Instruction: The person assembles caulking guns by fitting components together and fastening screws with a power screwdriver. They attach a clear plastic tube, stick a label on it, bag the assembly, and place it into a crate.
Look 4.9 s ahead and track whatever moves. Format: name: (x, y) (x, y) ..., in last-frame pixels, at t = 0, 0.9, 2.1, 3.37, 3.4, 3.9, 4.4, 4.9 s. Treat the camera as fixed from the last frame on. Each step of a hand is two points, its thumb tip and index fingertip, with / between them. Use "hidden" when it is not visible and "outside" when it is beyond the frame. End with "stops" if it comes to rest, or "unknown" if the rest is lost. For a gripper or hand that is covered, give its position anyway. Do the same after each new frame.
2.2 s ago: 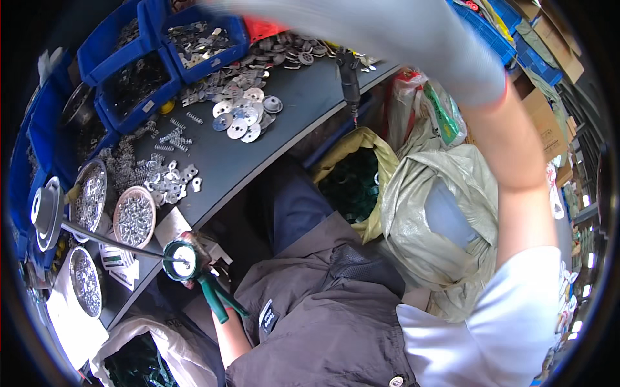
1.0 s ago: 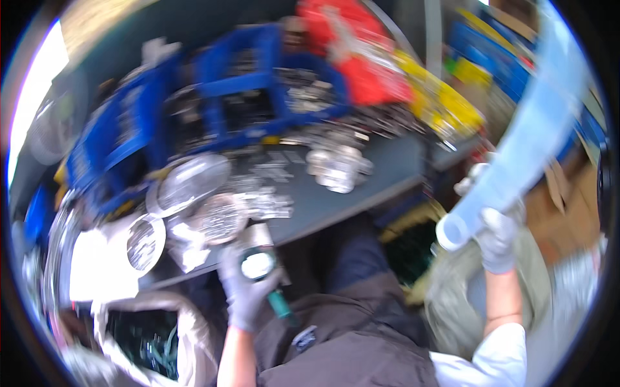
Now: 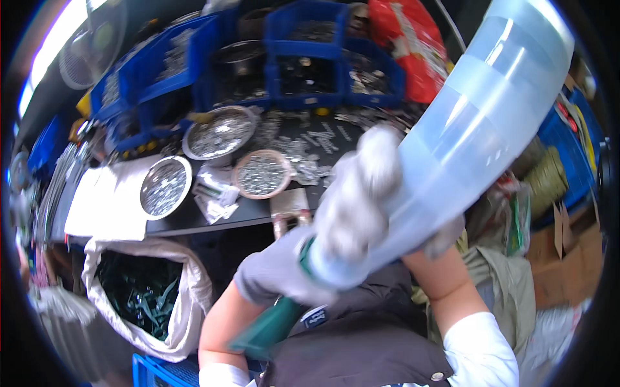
green caulking gun handle with plunger: (294, 295) (199, 282) (218, 341) hidden hidden hidden (250, 275) (337, 248)
clear plastic tube: (450, 164) (252, 222) (319, 322) (294, 266) (304, 280) (335, 226) (122, 149) (216, 254)
green end cap: hidden hidden (444, 316) (421, 250) (435, 263) (437, 198) (260, 243) (122, 258)
left hand: (332, 302)/(354, 235) (211, 268)/(195, 227) (234, 327)/(230, 287) (213, 282)/(198, 250) (215, 284)/(200, 251) (255, 277)/(244, 236) (220, 258)/(219, 215) (236, 254)/(249, 239)
right hand: (438, 241)/(381, 167) (407, 281)/(411, 280) (465, 331)/(449, 285) (410, 255)/(410, 213) (416, 263)/(415, 225) (429, 186)/(414, 194) (369, 210)/(346, 220) (363, 211)/(352, 239)

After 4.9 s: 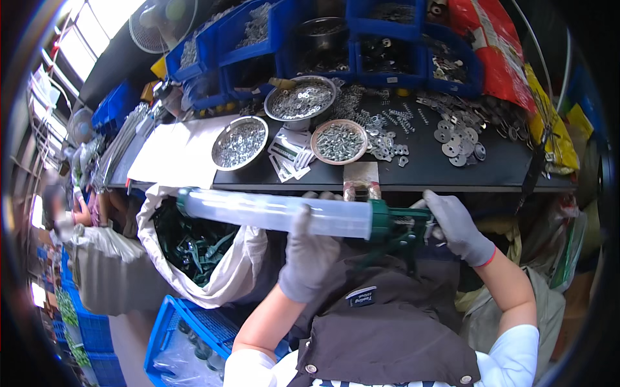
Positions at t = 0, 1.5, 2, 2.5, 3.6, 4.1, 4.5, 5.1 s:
green caulking gun handle with plunger: (399, 224) (431, 238) stops
clear plastic tube: (279, 213) (345, 249) stops
green end cap: (183, 201) (276, 253) stops
green and white label: hidden (293, 145) (297, 155) (307, 186) (311, 217) (352, 251) (342, 250) (344, 251)
left hand: (300, 212)/(315, 200) (317, 180)/(300, 159) (300, 177)/(307, 171) (326, 206)/(328, 201) (329, 234)/(326, 231) (269, 232)/(256, 215) (320, 277)/(317, 253) (332, 276)/(333, 252)
right hand: (430, 194)/(415, 221) (303, 146)/(309, 144) (312, 157)/(309, 157) (337, 201)/(328, 190) (337, 232)/(332, 221) (378, 240)/(370, 235) (364, 268)/(354, 247) (361, 268)/(351, 246)

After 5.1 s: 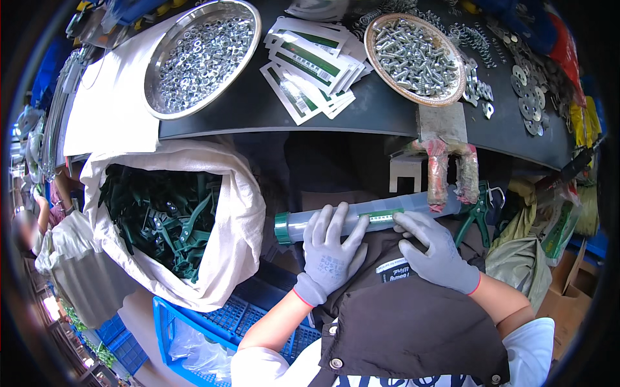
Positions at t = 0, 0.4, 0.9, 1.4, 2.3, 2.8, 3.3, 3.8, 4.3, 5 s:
green caulking gun handle with plunger: (478, 201) (467, 211) (516, 209) (576, 203) (577, 183) (582, 152) hidden (288, 74) (187, 130) (139, 159)
clear plastic tube: (373, 212) (375, 213) (412, 259) (443, 256) (445, 276) (429, 297) (418, 95) (437, 177) (334, 183) (295, 182)
green end cap: (283, 228) (285, 228) (291, 266) (303, 326) (325, 374) outside (438, 266) hidden hidden (476, 294)
green and white label: (382, 217) (389, 238) (402, 275) (427, 277) (447, 285) (423, 324) hidden hidden hidden hidden
clear plastic bag: hidden hidden hidden hidden hidden hidden (35, 214) (84, 138) (91, 135) (53, 159)
left hand: (362, 246)/(367, 217) (396, 241)/(398, 206) (406, 306)/(401, 213) (444, 293)/(418, 235) (468, 298)/(422, 271) (486, 296)/(476, 271) (363, 220)/(336, 101) (172, 130)/(167, 131) (145, 128)/(155, 128) (93, 151)/(92, 146)
right hand: (406, 244)/(396, 215) (452, 220)/(450, 184) (500, 231)/(500, 208) (524, 244)/(528, 222) (531, 244)/(529, 218) (542, 224)/(548, 219) (415, 204)/(463, 115) (473, 275)/(460, 179) (400, 288)/(377, 176) (358, 267)/(324, 176)

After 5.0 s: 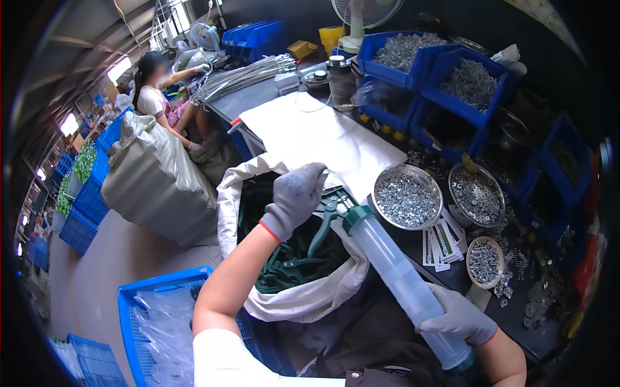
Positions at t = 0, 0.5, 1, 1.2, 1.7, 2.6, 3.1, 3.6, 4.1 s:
green caulking gun handle with plunger: (335, 207) (401, 165) (384, 172) (380, 180) (279, 312) outside outside outside outside
clear plastic tube: (407, 285) (429, 298) (426, 289) (433, 272) (395, 323) outside outside outside outside
green end cap: (461, 364) (425, 385) hidden hidden hidden hidden hidden hidden hidden
clear plastic bag: (315, 150) (414, 191) (399, 220) (419, 317) (310, 379) outside outside outside outside
left hand: (323, 174)/(322, 170) (395, 267)/(404, 257) (438, 218)/(444, 195) (469, 352)/(467, 346) (352, 342)/(358, 324) outside outside outside outside
right hand: (420, 328)/(417, 291) (420, 328)/(432, 281) (418, 341)/(465, 289) (438, 333)/(464, 283) (469, 296)/(467, 288) (386, 306)/(372, 302) (392, 311)/(378, 307) (402, 322)/(387, 316) (447, 320)/(440, 308)

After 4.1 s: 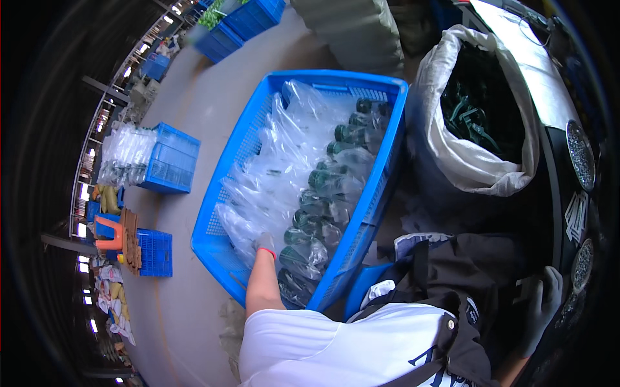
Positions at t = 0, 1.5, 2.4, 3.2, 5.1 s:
left hand: (273, 230)/(265, 236) (437, 83)/(424, 72) (536, 82)/(532, 82) unknown
right hand: (542, 285)/(547, 269) (559, 309)/(564, 307) unknown

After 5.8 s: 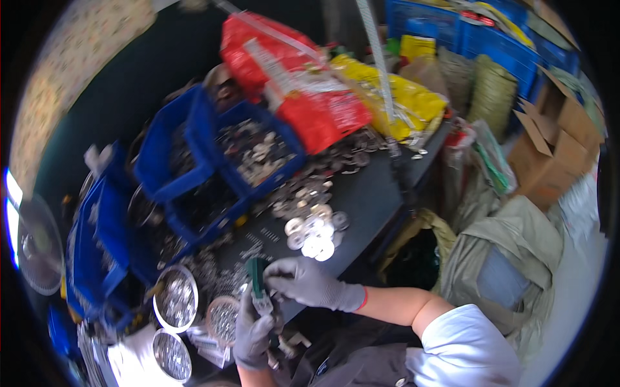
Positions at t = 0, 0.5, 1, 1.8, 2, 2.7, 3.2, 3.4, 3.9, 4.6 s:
green caulking gun handle: (257, 283) (287, 284) (281, 268) (183, 317) (189, 317) (210, 376) (282, 349) (279, 355) stops
metal release plate: (263, 306) (291, 308) (291, 288) (233, 321) (217, 328) hidden hidden hidden hidden hidden
metal plunger rod: hidden (393, 110) (444, 200) (274, 296) (273, 296) (275, 329) hidden hidden hidden hidden
left hand: (273, 319)/(262, 280) (304, 317)/(285, 289) (298, 299)/(275, 267) (219, 331)/(183, 311) (224, 336)/(187, 311) outside/(213, 371) (318, 360)/(312, 351) (295, 377)/(296, 369) (259, 256)/(260, 243) (235, 303)/(228, 292)
right hand: (267, 283)/(264, 281) (408, 137)/(412, 139) (446, 191)/(435, 189) (348, 304)/(317, 304) (333, 307)/(306, 300) (301, 334)/(279, 332) (315, 340)/(317, 335) (342, 304)/(340, 296) (408, 292)/(412, 281) (407, 289)/(405, 286)

